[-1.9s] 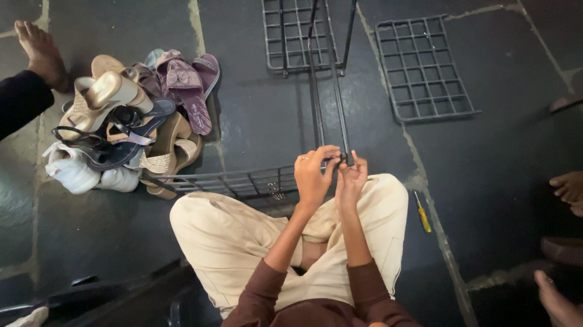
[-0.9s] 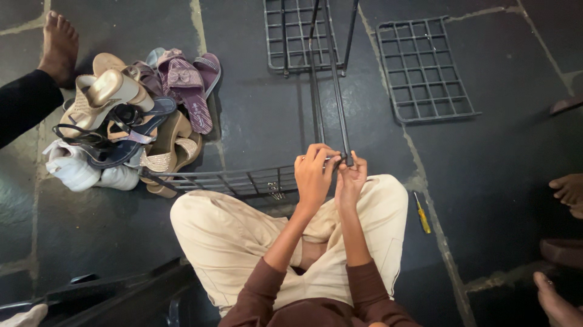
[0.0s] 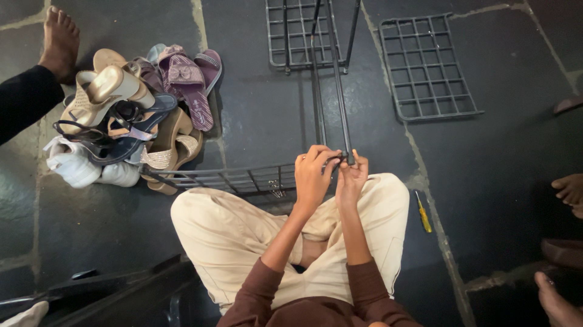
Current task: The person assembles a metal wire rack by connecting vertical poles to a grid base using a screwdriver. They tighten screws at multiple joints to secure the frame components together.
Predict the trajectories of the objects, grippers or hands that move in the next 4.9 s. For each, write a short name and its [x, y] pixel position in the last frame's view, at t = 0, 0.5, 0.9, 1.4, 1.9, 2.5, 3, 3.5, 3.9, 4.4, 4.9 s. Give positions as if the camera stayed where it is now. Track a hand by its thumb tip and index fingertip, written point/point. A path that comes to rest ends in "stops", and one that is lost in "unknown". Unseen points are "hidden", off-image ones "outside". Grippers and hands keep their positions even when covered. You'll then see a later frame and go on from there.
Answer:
black wire shelf with U-shaped pole frame: [271, 178] [271, 177] [271, 178] [264, 177] [260, 181] [269, 188] stops
left hand: [337, 159]/[337, 153] [334, 160]/[337, 154] [339, 158]/[337, 154] [325, 161]/[324, 156] [321, 161]/[318, 158] [331, 172]/[332, 165] [333, 172]/[333, 166] [322, 173]/[323, 169] [326, 177]/[324, 157] [323, 183]/[321, 162] [326, 189]/[323, 184]
right hand: [344, 162]/[353, 154] [344, 164]/[353, 154] [344, 164]/[353, 155] [329, 169]/[338, 157] [334, 173]/[336, 161] [346, 179]/[351, 170] [341, 180]/[348, 173] stops

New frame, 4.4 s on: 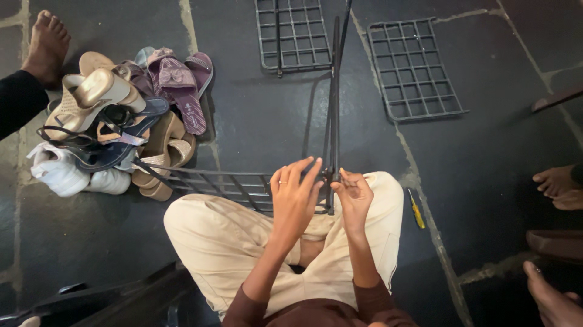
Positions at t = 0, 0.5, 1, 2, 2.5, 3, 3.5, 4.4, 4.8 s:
black wire shelf with U-shaped pole frame: [260, 191] [261, 192] [259, 191] [257, 193] [249, 187] [261, 166] [235, 169] [240, 184] [250, 184]
yellow-handled screwdriver: [416, 211] [416, 211] [416, 211] [416, 211] [416, 211] [416, 211] [434, 214] [233, 136] [206, 93]
left hand: [319, 184]/[317, 162] [323, 190]/[319, 184] [318, 183]/[323, 170] [322, 180]/[320, 175] [311, 164]/[306, 158] [239, 80]/[242, 86] [235, 75]/[236, 81] [209, 96]/[241, 94] [227, 93]/[248, 98]
right hand: [333, 183]/[340, 176] [335, 183]/[342, 177] [334, 184]/[341, 177] [332, 185]/[340, 181] [341, 182]/[336, 178] [407, 197]/[424, 189] [429, 203]/[432, 202] [324, 114]/[293, 103] [282, 93]/[260, 79]

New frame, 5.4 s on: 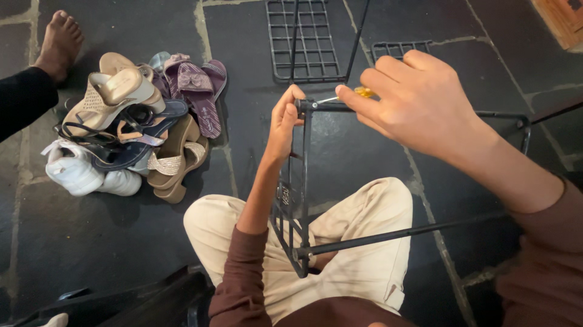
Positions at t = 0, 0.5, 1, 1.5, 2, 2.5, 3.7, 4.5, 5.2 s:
black wire shelf with U-shaped pole frame: [294, 191] [294, 191] [293, 190] [297, 190] [297, 190] [303, 189] [304, 188] [306, 187] [312, 157]
yellow-handled screwdriver: [357, 94] [347, 99] [337, 98] [337, 95] [333, 97] [354, 96] [351, 108] [410, 121] [499, 220]
left hand: [291, 103]/[303, 108] [301, 105]/[303, 110] [307, 107]/[308, 110] [309, 107]/[310, 109] [312, 109]/[314, 109] [312, 107]/[315, 110] [315, 109]/[317, 110] [309, 110]/[315, 112] [324, 88]/[322, 89]
right hand: [355, 103]/[342, 90] [359, 107]/[347, 94] [363, 106]/[345, 92] [371, 99]/[348, 90] [374, 101]/[354, 92] [377, 107]/[372, 101] [379, 113]/[378, 106] [376, 117]/[379, 111] [481, 215]/[484, 216]

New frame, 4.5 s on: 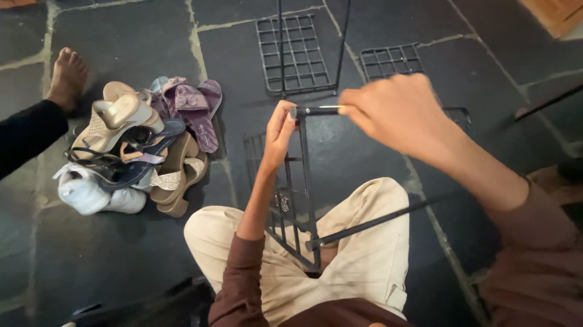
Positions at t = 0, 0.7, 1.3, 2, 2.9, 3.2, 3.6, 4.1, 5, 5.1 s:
black wire shelf with U-shaped pole frame: [295, 186] [298, 157] [311, 133] [302, 125] [301, 147] [298, 147] [301, 151] [301, 154] [298, 151] [298, 150]
yellow-handled screwdriver: [341, 108] [484, 203] [438, 249] hidden [426, 248] stops
left hand: [292, 114]/[297, 116] [301, 92]/[301, 93] [347, 82]/[332, 67] [360, 130]/[354, 113] [359, 131]/[348, 122] [347, 147]/[334, 130] [337, 198]/[338, 196] stops
right hand: [344, 112]/[348, 107] [475, 201]/[479, 202] [429, 248]/[439, 250] [419, 220]/[424, 216] [348, 201]/[340, 198] [349, 207]/[343, 196] [351, 204]/[347, 194] [352, 204]/[345, 190] [348, 204]/[342, 191] [347, 204]/[340, 190]

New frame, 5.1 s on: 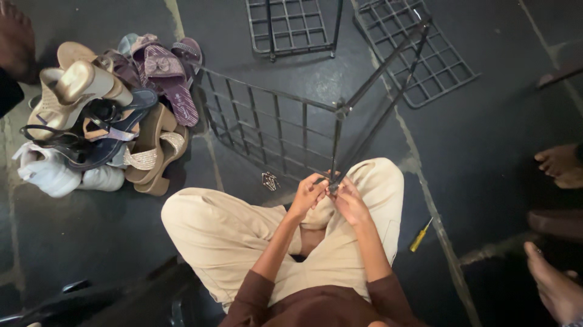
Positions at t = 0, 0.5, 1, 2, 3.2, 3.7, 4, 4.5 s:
black wire shelf with U-shaped pole frame: [285, 129] [280, 123] [279, 122] [274, 110] stops
yellow-handled screwdriver: [420, 236] [420, 236] [420, 236] hidden [337, 180] [337, 175] stops
left hand: [326, 182]/[329, 182] [316, 172]/[319, 180] [316, 175]/[321, 179] [302, 160]/[307, 161] stops
right hand: [338, 189]/[332, 173] [333, 179]/[326, 173] [331, 181]/[325, 173] [411, 195]/[427, 193] [336, 188]/[328, 174] stops

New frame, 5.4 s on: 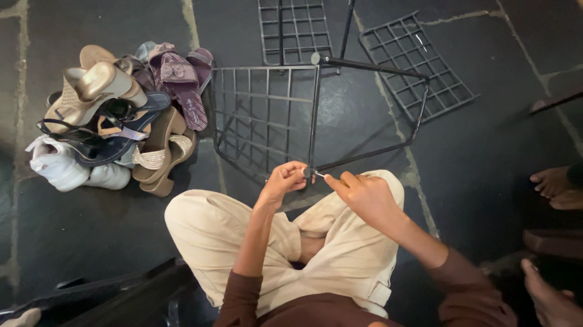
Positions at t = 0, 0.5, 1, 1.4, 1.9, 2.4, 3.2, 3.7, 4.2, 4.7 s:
black wire shelf with U-shaped pole frame: [281, 116] [279, 116] [281, 115] [282, 119] [283, 116] [285, 114] [274, 117] [260, 97] [298, 142] [313, 129]
yellow-handled screwdriver: [337, 182] [341, 183] [337, 182] [339, 186] [420, 200] [410, 220] [413, 229] stops
left hand: [305, 170]/[309, 169] [304, 169]/[308, 169] [306, 169]/[310, 169] [306, 171]/[310, 170] [306, 167]/[312, 167] [304, 162]/[313, 159] [304, 164]/[291, 162] [241, 147]/[252, 148] [246, 156]/[258, 157] [274, 157]/[263, 159]
right hand: [345, 193]/[329, 175] [334, 184]/[329, 175] [342, 191]/[331, 175] [331, 187]/[329, 179] [417, 193]/[419, 189] [405, 206]/[422, 206] [383, 157]/[371, 156] [458, 112]/[435, 102] [263, 91]/[259, 90] [266, 106]/[265, 103]

